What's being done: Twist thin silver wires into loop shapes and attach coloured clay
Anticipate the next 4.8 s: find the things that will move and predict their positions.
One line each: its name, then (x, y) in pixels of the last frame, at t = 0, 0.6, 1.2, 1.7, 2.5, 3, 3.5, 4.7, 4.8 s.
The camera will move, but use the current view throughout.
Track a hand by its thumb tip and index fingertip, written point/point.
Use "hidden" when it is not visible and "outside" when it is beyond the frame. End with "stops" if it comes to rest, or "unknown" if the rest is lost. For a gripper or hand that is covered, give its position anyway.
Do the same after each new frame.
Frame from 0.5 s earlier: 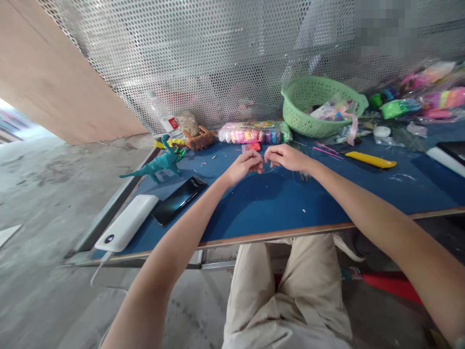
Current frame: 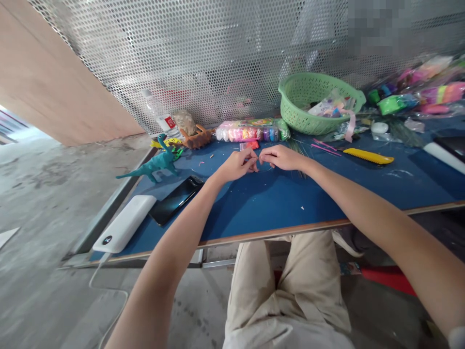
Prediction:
thin silver wire: (259, 160) (263, 147) (261, 144) (259, 146) (260, 141) (257, 146) (256, 145) (259, 154) (259, 158)
left hand: (259, 160)/(257, 164) (254, 147)/(255, 149) (250, 139)/(247, 154) (251, 142)/(255, 155) (256, 140)/(253, 152) (253, 144)/(251, 152) (240, 132)/(242, 140) (260, 158)/(259, 159) (259, 161)/(259, 161)
right hand: (261, 159)/(263, 166) (268, 137)/(264, 145) (266, 134)/(270, 147) (263, 141)/(264, 151) (263, 136)/(267, 147) (262, 144)/(262, 145) (260, 149)/(261, 150) (265, 155)/(255, 152) (263, 158)/(258, 157)

